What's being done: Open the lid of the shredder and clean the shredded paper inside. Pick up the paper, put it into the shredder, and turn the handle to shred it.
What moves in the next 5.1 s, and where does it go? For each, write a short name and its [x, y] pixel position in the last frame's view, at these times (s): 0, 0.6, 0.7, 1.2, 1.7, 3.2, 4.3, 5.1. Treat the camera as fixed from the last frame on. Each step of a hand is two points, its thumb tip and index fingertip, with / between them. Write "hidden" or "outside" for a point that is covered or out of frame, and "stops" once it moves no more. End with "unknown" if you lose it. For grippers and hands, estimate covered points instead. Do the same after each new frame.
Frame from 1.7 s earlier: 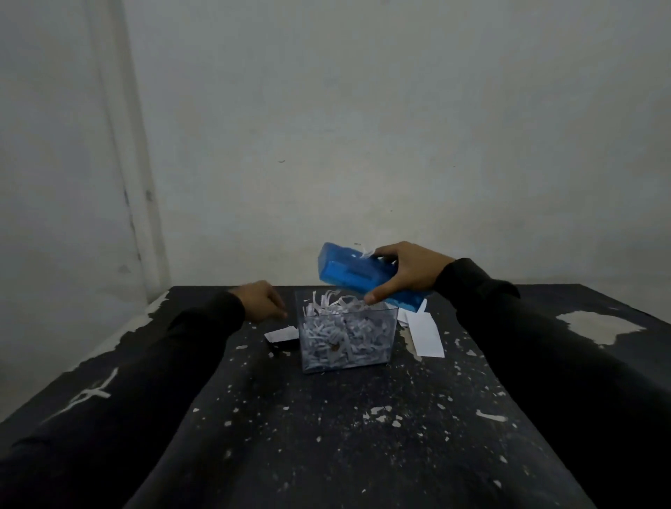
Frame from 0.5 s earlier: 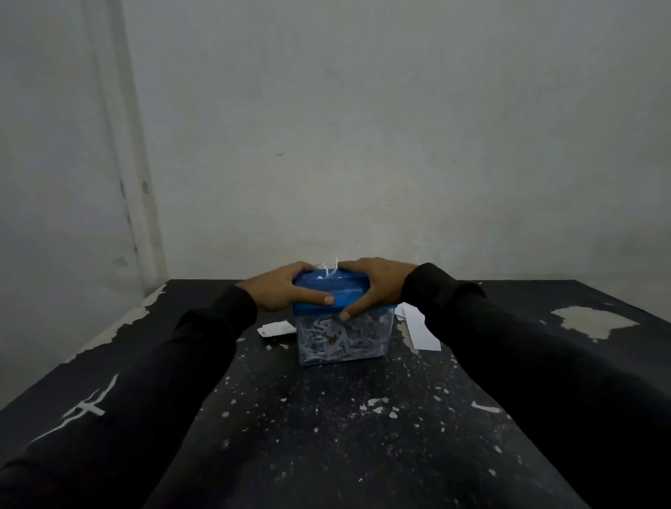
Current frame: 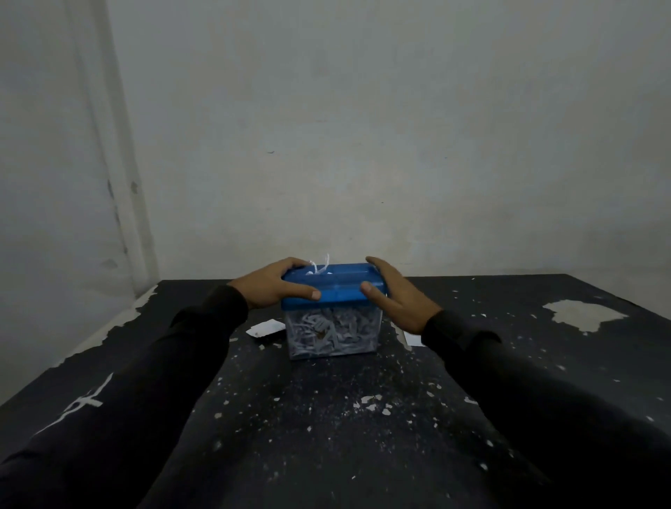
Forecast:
creased white printed receipts: [266, 329] [266, 329] [266, 329] [266, 329] [266, 329] [286, 218] [331, 243] [326, 233]
left hand: [319, 295]/[313, 270] [320, 295]/[315, 270] [320, 294]/[314, 268] [323, 296]/[320, 268] [322, 299]/[320, 273] [280, 215]/[285, 216] [295, 231]/[289, 224] [258, 211]/[281, 205]
right hand: [362, 287]/[367, 262] [378, 283]/[384, 272] [387, 282]/[382, 296] [394, 271]/[389, 263] [408, 280]/[405, 277] [318, 226]/[323, 213] [351, 246]/[359, 248] [362, 239]/[362, 226]

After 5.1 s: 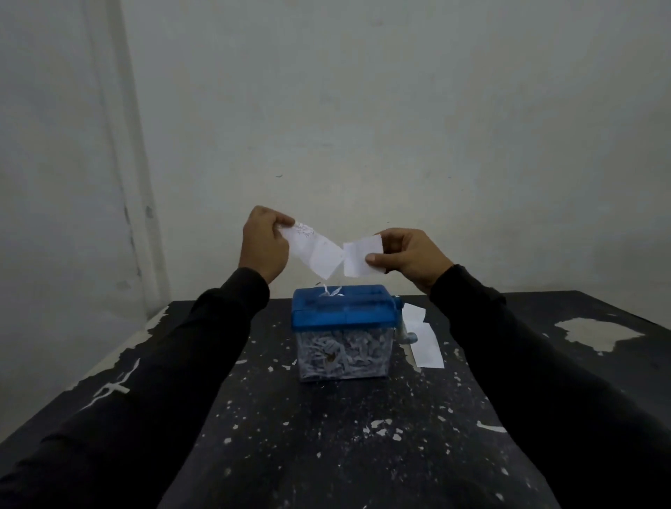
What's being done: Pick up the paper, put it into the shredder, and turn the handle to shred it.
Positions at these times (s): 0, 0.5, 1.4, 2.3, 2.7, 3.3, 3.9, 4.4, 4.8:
creased white printed receipts: [333, 255] [347, 247] [354, 249] [340, 237] [331, 242] [325, 248] [330, 238] [331, 262] [329, 253]
left hand: [267, 234]/[290, 228] [352, 246]/[348, 229] [333, 220]/[346, 220] [324, 222]/[329, 232] [328, 240]/[336, 251] [326, 281]/[318, 288] [326, 248]/[329, 256] [316, 256]/[330, 255] [308, 226]/[330, 231]
right hand: [369, 260]/[368, 247] [360, 231]/[356, 235] [344, 223]/[342, 211] [343, 249]/[348, 259] [338, 260]/[342, 267] [334, 277]/[337, 275] [338, 257]/[336, 251] [353, 247]/[336, 253] [330, 250]/[339, 229]

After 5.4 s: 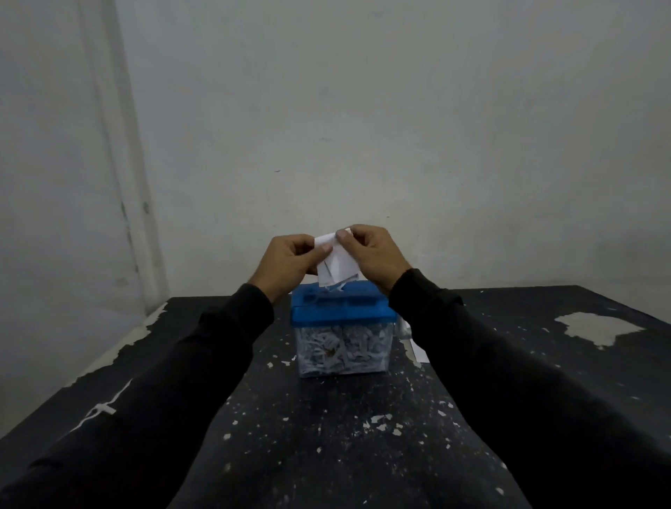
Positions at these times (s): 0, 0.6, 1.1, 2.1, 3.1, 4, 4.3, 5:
creased white printed receipts: [335, 258] [330, 249] [333, 250] [328, 271] [333, 269] [335, 265] [337, 269] [330, 269]
left hand: [326, 245]/[329, 252] [312, 239]/[320, 242] [329, 263]/[327, 267] [322, 285]/[317, 284] [326, 283]/[326, 268] [322, 278]/[324, 281] [324, 284]/[322, 292] [320, 277]/[325, 266]
right hand: [339, 233]/[334, 248] [344, 230]/[343, 247] [337, 263]/[346, 235] [337, 285]/[347, 286] [395, 269]/[401, 292] [343, 279]/[348, 278] [342, 287]/[350, 262] [373, 298]/[386, 289]

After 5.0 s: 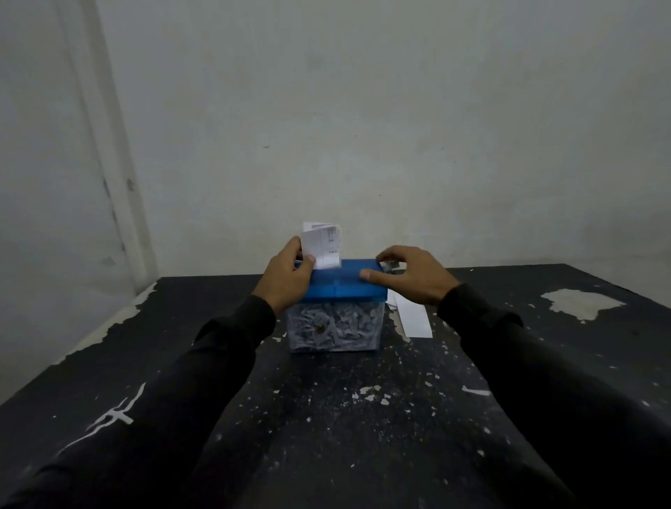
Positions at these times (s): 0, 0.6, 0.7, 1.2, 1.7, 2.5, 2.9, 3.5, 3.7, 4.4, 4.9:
blue shredder lid with hand crank: [335, 280] [336, 280] [337, 280] [334, 282] [334, 282] [334, 282] [334, 282] [310, 274] stops
clear shredder bin with paper shreds: [334, 325] [334, 325] [334, 325] [334, 325] [334, 325] [334, 325] [334, 325] [308, 318] stops
creased white printed receipts: [321, 246] [325, 245] [326, 244] [325, 218] [326, 232] [324, 247] [319, 246] [296, 242] [291, 241] [290, 250] [290, 250]
left hand: [311, 254]/[316, 243] [312, 254]/[317, 249] [313, 252]/[315, 255] [314, 232]/[316, 235] [321, 256]/[321, 244] [316, 256]/[316, 254] [313, 259]/[312, 250] [293, 259]/[287, 256] [288, 258]/[282, 253] [310, 275]/[296, 251] [311, 272]/[303, 259]
right hand: [363, 274]/[376, 265] [360, 276]/[388, 297] [357, 276]/[388, 281] [327, 241]/[332, 248] [331, 259]/[331, 249] [334, 257]/[340, 258] [328, 261]/[333, 263] [369, 310]/[358, 271] [365, 283]/[362, 276] [354, 238]/[356, 250] [367, 288]/[369, 306]

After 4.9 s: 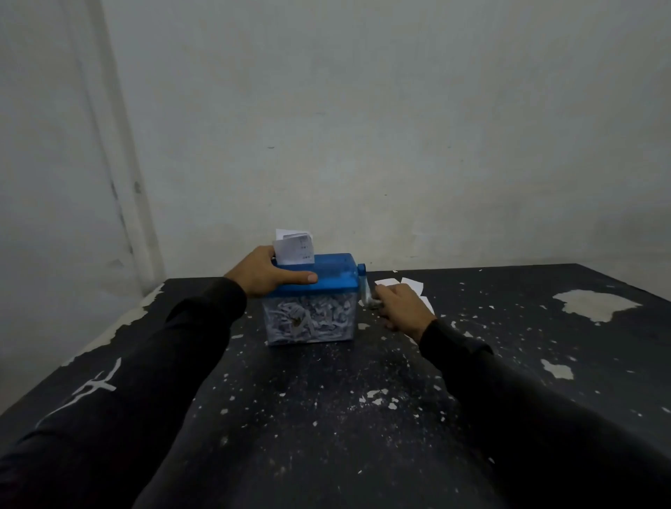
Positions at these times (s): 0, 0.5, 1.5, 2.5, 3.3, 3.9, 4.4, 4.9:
blue shredder lid with hand crank: [310, 274] [310, 274] [310, 274] [308, 273] [326, 261] [327, 260] [327, 270] [327, 270]
clear shredder bin with paper shreds: [309, 318] [310, 318] [309, 318] [309, 317] [325, 304] [326, 302] [328, 311] [328, 311]
long white paper slips: [425, 304] [425, 304] [425, 304] [425, 304] [403, 270] [397, 266] [397, 232] [338, 206]
left hand: [316, 274]/[308, 259] [316, 277]/[309, 267] [316, 273]/[306, 261] [313, 274]/[302, 255] [330, 261]/[318, 248] [330, 261]/[319, 248] [338, 257]/[327, 238] [339, 211]/[345, 216]
right hand: [373, 288]/[375, 307] [374, 265]/[372, 291] [373, 287]/[369, 313] [403, 292]/[414, 293] [410, 283]/[419, 282] [405, 290]/[417, 280] [399, 248]/[415, 228] [349, 210]/[345, 216]

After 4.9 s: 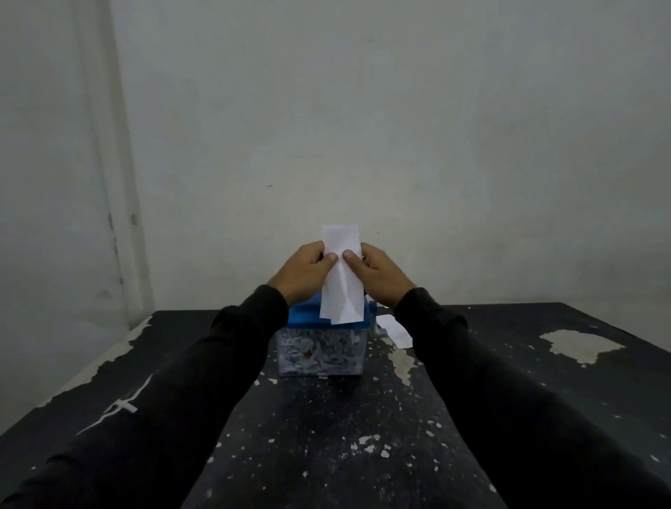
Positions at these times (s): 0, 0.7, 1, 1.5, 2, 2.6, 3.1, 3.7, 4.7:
long white paper slips: [342, 273] [333, 264] [331, 263] [317, 267] [328, 272] [329, 284] [307, 257] [312, 261] [308, 280]
left hand: [335, 251]/[340, 256] [327, 250]/[328, 247] [322, 253]/[323, 265] [304, 247]/[315, 248] [314, 248]/[321, 256] [318, 258]/[321, 268] [295, 245]/[302, 241] [307, 278]/[297, 289] [298, 289]/[298, 278]
right hand: [343, 251]/[340, 256] [335, 260]/[335, 255] [335, 256]/[333, 251] [350, 238]/[337, 243] [335, 265]/[337, 253] [326, 255]/[330, 268] [337, 240]/[333, 266] [319, 278]/[328, 272] [346, 299]/[359, 291]

